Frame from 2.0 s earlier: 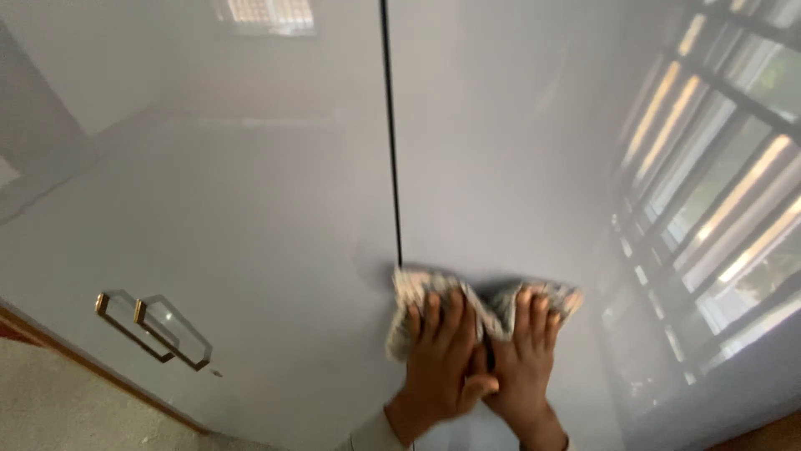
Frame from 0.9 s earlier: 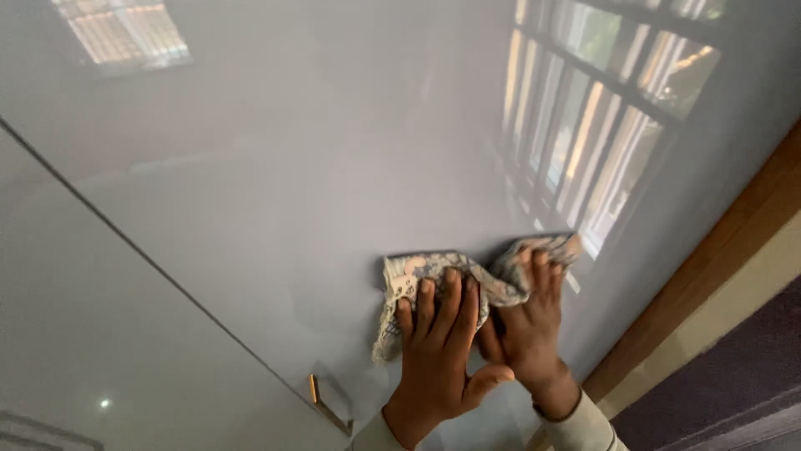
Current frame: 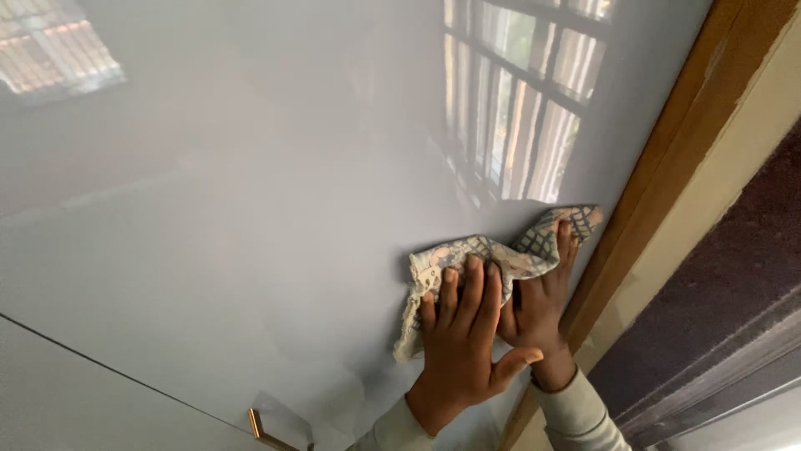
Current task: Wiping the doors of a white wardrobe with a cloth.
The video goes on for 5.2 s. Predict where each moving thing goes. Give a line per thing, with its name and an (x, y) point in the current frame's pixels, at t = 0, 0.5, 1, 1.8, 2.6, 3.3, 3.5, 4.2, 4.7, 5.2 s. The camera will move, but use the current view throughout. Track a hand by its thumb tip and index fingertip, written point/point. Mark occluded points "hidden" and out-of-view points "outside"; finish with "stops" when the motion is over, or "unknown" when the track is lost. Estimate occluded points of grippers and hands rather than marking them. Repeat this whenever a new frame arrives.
patterned cloth with lace edge: (501, 259) (519, 258) (534, 262) (533, 249) (539, 241) (555, 224) (545, 246) (525, 252) (515, 263) (546, 225)
left hand: (534, 355)/(492, 276) (551, 363)/(508, 276) (575, 356)/(539, 278) (572, 343)/(529, 265) (595, 335)/(543, 257) (615, 327)/(570, 241) (598, 342)/(557, 263) (568, 340)/(527, 271) (558, 340)/(518, 273) (602, 321)/(555, 243)
right hand: (500, 288)/(502, 252) (509, 286)/(520, 257) (522, 291)/(538, 262) (529, 284)/(540, 248) (524, 278)/(535, 244) (538, 269)/(552, 227) (546, 268)/(553, 242) (517, 286)/(522, 252) (517, 305)/(518, 256) (532, 275)/(537, 242)

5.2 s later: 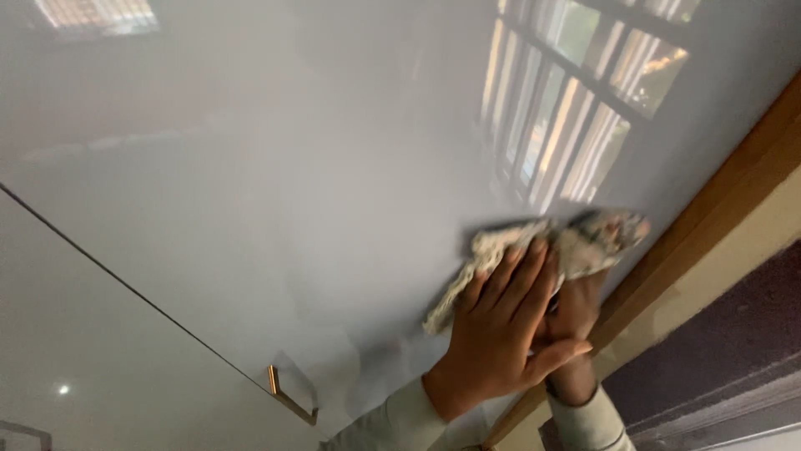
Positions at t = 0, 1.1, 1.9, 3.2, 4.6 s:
patterned cloth with lace edge: (544, 243) (555, 257) (523, 261) (534, 267) (561, 230)
left hand: (583, 350)/(549, 263) (584, 370)/(561, 278) (551, 365)/(522, 280) (560, 365)/(541, 283) (600, 312)/(549, 234)
right hand: (522, 291)/(534, 259) (546, 292)/(568, 262) (502, 300)/(525, 260) (529, 298)/(559, 267) (550, 276)/(602, 230)

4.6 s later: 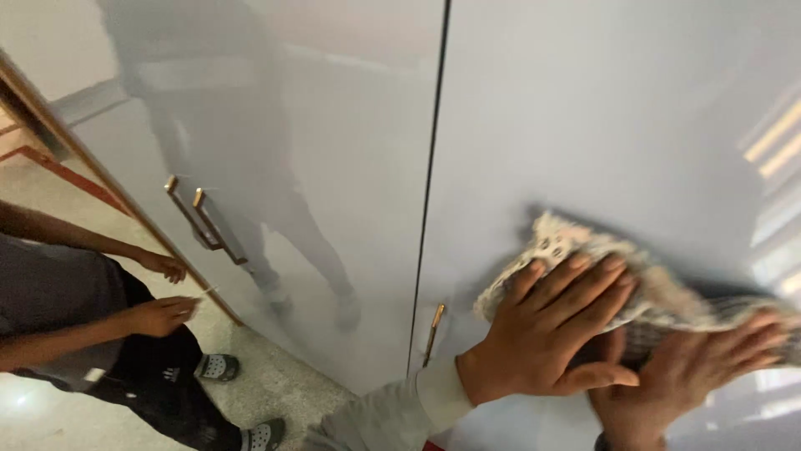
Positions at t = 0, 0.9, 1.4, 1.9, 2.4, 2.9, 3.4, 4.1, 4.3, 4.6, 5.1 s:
patterned cloth with lace edge: (645, 291) (443, 242) (404, 237) (441, 235) (510, 277) (603, 303) (590, 295) (518, 237) (494, 220) (473, 224) (425, 204)
left hand: (632, 383)/(625, 283) (431, 303)/(430, 236) (376, 296)/(392, 234) (435, 300)/(434, 233) (501, 356)/(504, 275) (580, 392)/(600, 309) (559, 366)/(584, 298) (491, 292)/(500, 230) (472, 273)/(481, 212) (455, 271)/(464, 214) (421, 243)/(419, 196)
right hand: (610, 335)/(696, 319) (434, 285)/(451, 275) (397, 281)/(412, 266) (431, 263)/(449, 244) (499, 300)/(525, 281) (579, 322)/(613, 304) (569, 318)/(619, 301) (500, 264)/(510, 270) (470, 249)/(502, 226) (453, 257)/(475, 243) (420, 244)/(428, 219)

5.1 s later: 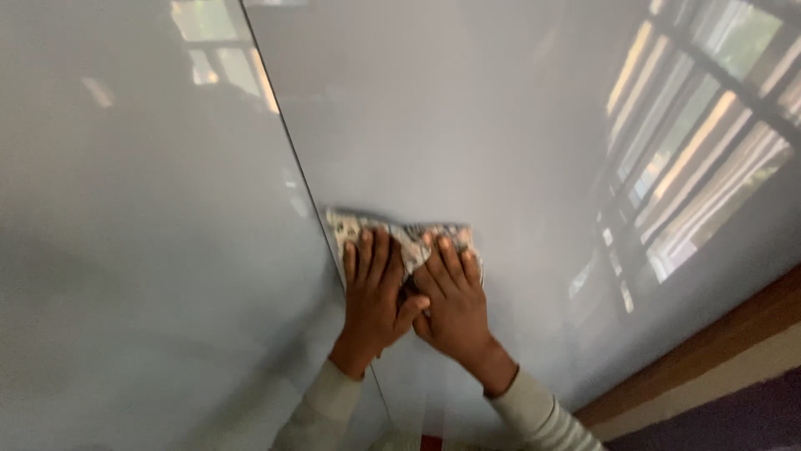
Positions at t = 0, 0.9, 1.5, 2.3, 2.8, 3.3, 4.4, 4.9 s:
patterned cloth with lace edge: (407, 247) (515, 257) (659, 239) (688, 271) (597, 264) (520, 223) (426, 182) (473, 202)
left hand: (423, 293)/(395, 240) (551, 352)/(521, 258) (689, 364)/(662, 254) (710, 374)/(711, 283) (581, 323)/(567, 250) (507, 272)/(479, 200) (423, 232)/(388, 151) (474, 268)/(443, 188)
right hand: (417, 291)/(416, 262) (507, 292)/(525, 258) (613, 288)/(671, 231) (639, 303)/(707, 262) (582, 281)/(679, 254) (511, 250)/(571, 211) (427, 202)/(457, 154) (495, 226)/(533, 184)

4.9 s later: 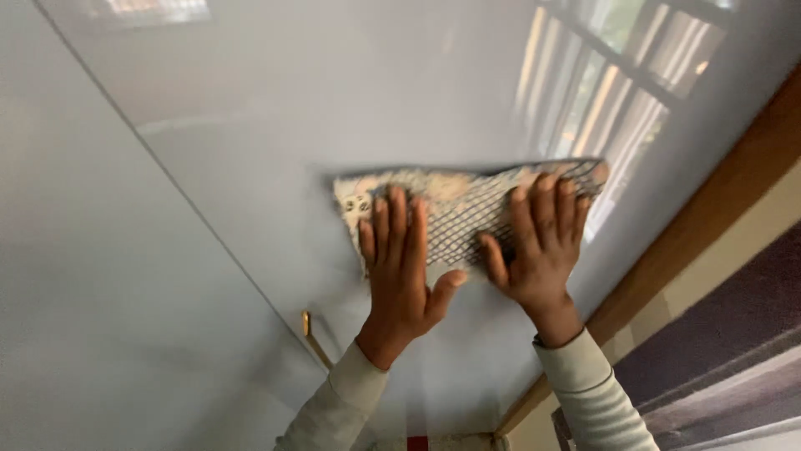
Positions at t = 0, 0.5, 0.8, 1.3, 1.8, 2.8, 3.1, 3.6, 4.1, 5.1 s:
patterned cloth with lace edge: (463, 215) (578, 221) (513, 246) (424, 251) (331, 253) (429, 209) (543, 227) (536, 268) (349, 261) (578, 246)
left hand: (475, 280)/(433, 205) (587, 313)/(579, 232) (530, 318)/(512, 252) (434, 332)/(409, 268) (351, 329)/(319, 267) (471, 328)/(407, 211) (573, 315)/(523, 220) (544, 338)/(532, 275) (345, 316)/(319, 249) (568, 291)/(568, 247)
right hand: (486, 235)/(517, 191) (566, 247)/(636, 214) (497, 271)/(523, 243) (416, 274)/(431, 247) (339, 284)/(343, 251) (440, 244)/(454, 209) (543, 230)/(588, 202) (528, 279)/(596, 268) (352, 283)/(383, 240) (552, 280)/(631, 238)

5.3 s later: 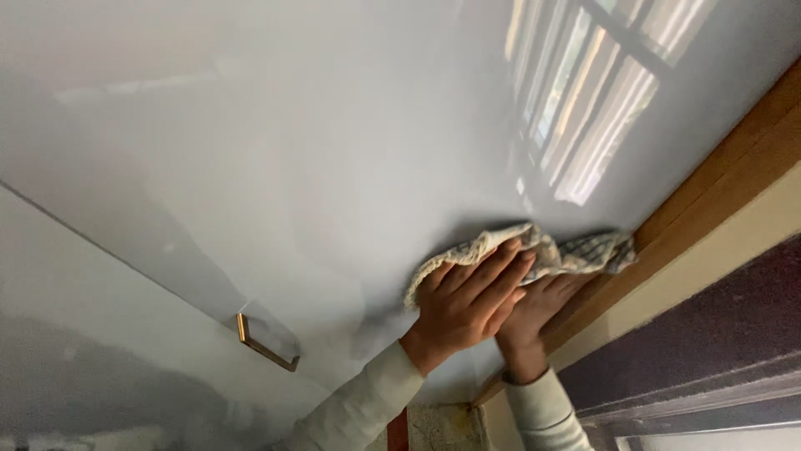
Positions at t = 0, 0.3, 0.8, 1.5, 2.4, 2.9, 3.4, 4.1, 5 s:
patterned cloth with lace edge: (528, 251) (469, 256) (396, 310) outside outside outside outside outside outside
left hand: (523, 292)/(529, 253) (464, 315)/(453, 260) (393, 343)/(357, 309) outside outside outside outside outside outside
right hand: (519, 279)/(573, 261) (459, 284)/(503, 247) (439, 332)/(423, 322) outside outside outside outside outside outside

